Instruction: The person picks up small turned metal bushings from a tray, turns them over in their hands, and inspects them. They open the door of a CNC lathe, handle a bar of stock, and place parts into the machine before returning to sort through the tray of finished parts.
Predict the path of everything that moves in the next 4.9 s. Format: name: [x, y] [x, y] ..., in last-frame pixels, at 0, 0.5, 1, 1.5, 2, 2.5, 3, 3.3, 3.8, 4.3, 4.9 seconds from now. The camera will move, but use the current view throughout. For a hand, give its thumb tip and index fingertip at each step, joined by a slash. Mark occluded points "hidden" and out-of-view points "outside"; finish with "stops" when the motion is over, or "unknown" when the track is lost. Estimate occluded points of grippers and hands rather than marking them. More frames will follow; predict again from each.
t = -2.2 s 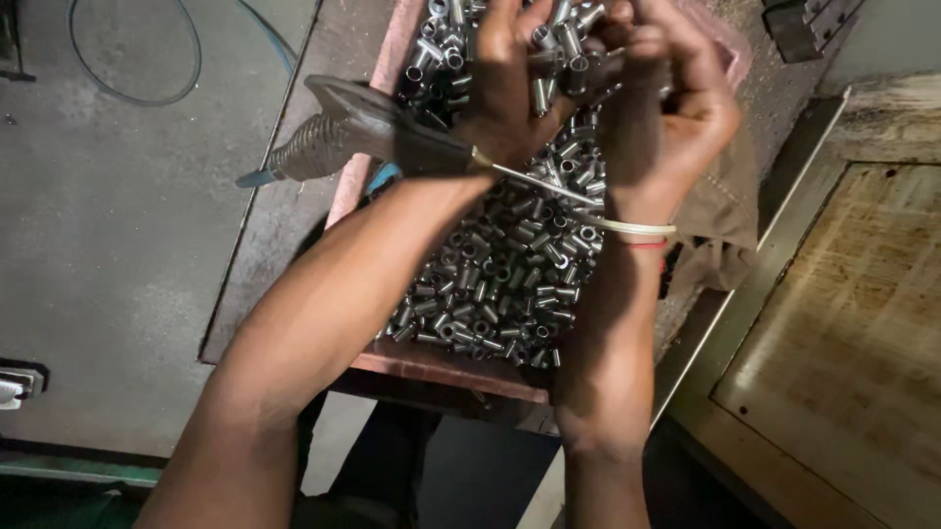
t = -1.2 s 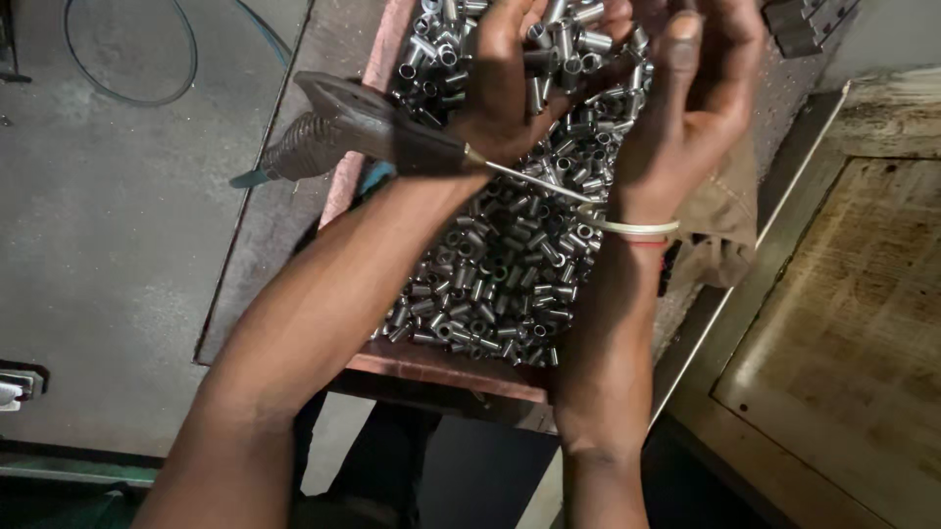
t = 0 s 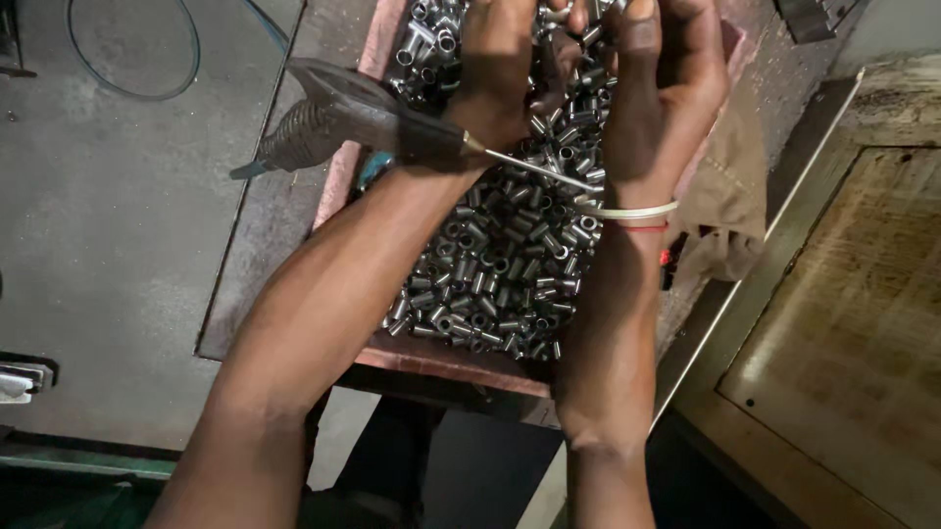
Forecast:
handful of small metal bushings: [550, 32] [537, 34] [529, 33] [536, 32] [548, 51] [562, 70] [560, 48] [560, 55] stops
left hand: outside/[552, 7] [556, 62]/outside [555, 24]/[550, 1] [537, 4]/[547, 3] outside/[580, 21] outside/[591, 35] outside/[590, 17] outside/[589, 22] outside/[596, 22] outside/[602, 29] outside/[602, 30]
right hand: [646, 6]/[633, 15] [631, 7]/[624, 2] [601, 22]/outside [584, 34]/[600, 6] [653, 28]/[627, 20] [642, 12]/[618, 28] [678, 6]/[670, 11] [675, 13]/[663, 17] [663, 11]/[647, 36] [669, 8]/[622, 41] [684, 14]/[639, 46]

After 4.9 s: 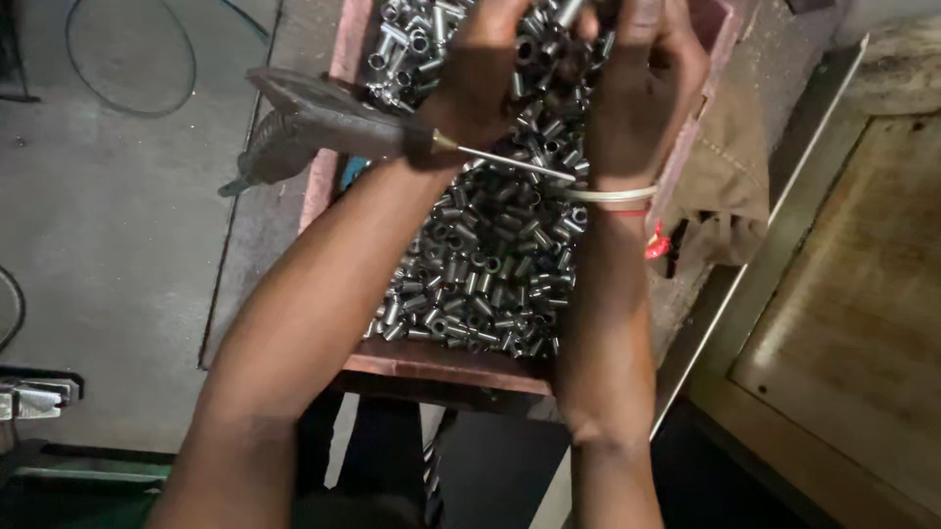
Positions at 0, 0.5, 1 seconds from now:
left hand: outside/[578, 14] [588, 146]/[588, 107] [489, 260]/[499, 203]
right hand: outside/[616, 27] outside outside

